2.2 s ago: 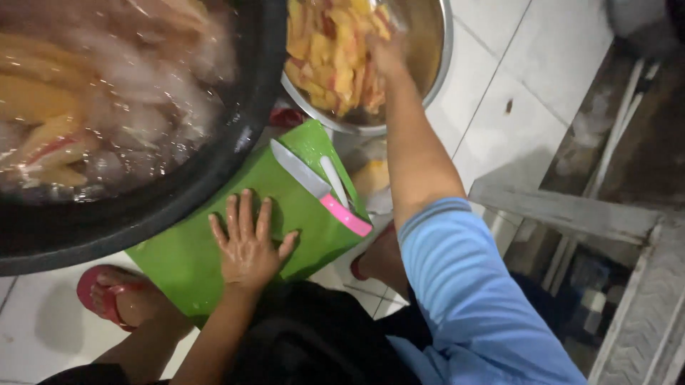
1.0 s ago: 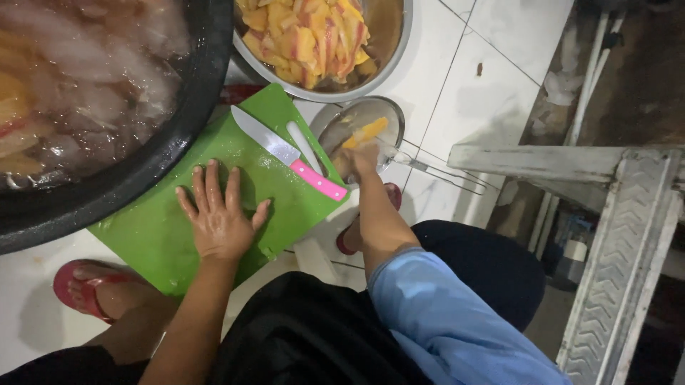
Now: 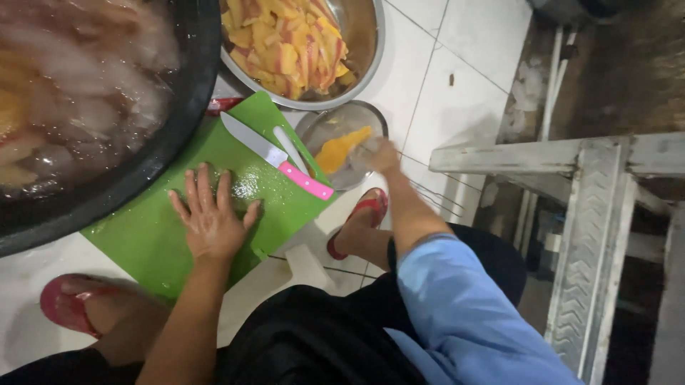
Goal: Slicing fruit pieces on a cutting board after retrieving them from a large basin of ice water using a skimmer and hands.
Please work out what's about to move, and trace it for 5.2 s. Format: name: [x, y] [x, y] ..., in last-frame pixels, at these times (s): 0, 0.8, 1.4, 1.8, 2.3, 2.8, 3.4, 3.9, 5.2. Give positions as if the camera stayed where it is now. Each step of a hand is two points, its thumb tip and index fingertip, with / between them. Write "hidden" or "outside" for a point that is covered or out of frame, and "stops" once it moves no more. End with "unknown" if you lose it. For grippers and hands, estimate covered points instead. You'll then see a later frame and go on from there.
knife with pink handle: [277, 159] [277, 159] [277, 159] [277, 159] [281, 155] [298, 169] [254, 219] [254, 213] [265, 180]
long yellow slice with red stripe: [340, 149] [345, 150] [347, 155] [280, 150] [236, 198] [225, 206] [228, 199] [229, 194] [236, 180]
left hand: [256, 203]/[226, 175] [259, 201]/[230, 173] [258, 200]/[228, 174] [225, 178]/[235, 182] [220, 214]/[209, 201] [157, 230]/[155, 216] [214, 229]/[193, 211] [223, 228]/[197, 205] [242, 208]/[217, 181]
right hand: [378, 151]/[380, 143] [332, 165]/[331, 151] [357, 166]/[359, 156] [289, 167]/[291, 142] [287, 190]/[285, 165] [294, 209]/[294, 190] [266, 257]/[279, 251] [262, 249]/[276, 245] [268, 217]/[284, 213]

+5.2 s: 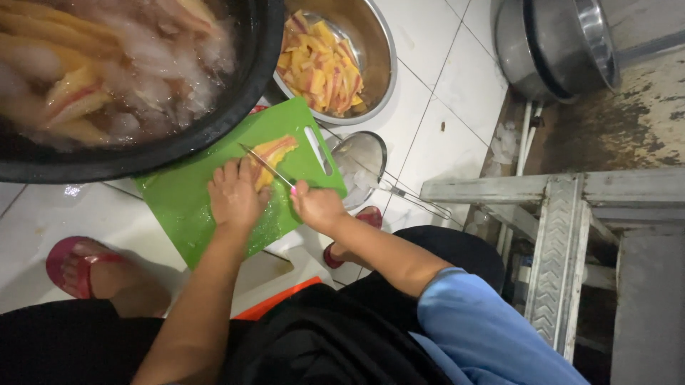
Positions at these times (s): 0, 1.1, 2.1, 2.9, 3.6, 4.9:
knife with pink handle: [280, 178] [318, 153] [312, 142] stops
long yellow slice with red stripe: [267, 161] [262, 180] [241, 198] [293, 154] hidden hidden
wire mesh skimmer: [356, 168] [356, 168] [356, 168] [356, 168] [356, 168] [400, 167]
left hand: [265, 189]/[248, 161] [255, 189]/[236, 170] [240, 222]/[219, 210] [271, 169]/[270, 165] [301, 176]/[274, 137] [271, 196]/[265, 174]
right hand: [288, 200]/[300, 199] [319, 167]/[327, 160] [253, 209]/[242, 176] [288, 160]/[278, 146] [338, 56]/[346, 58] [414, 211]/[409, 226]

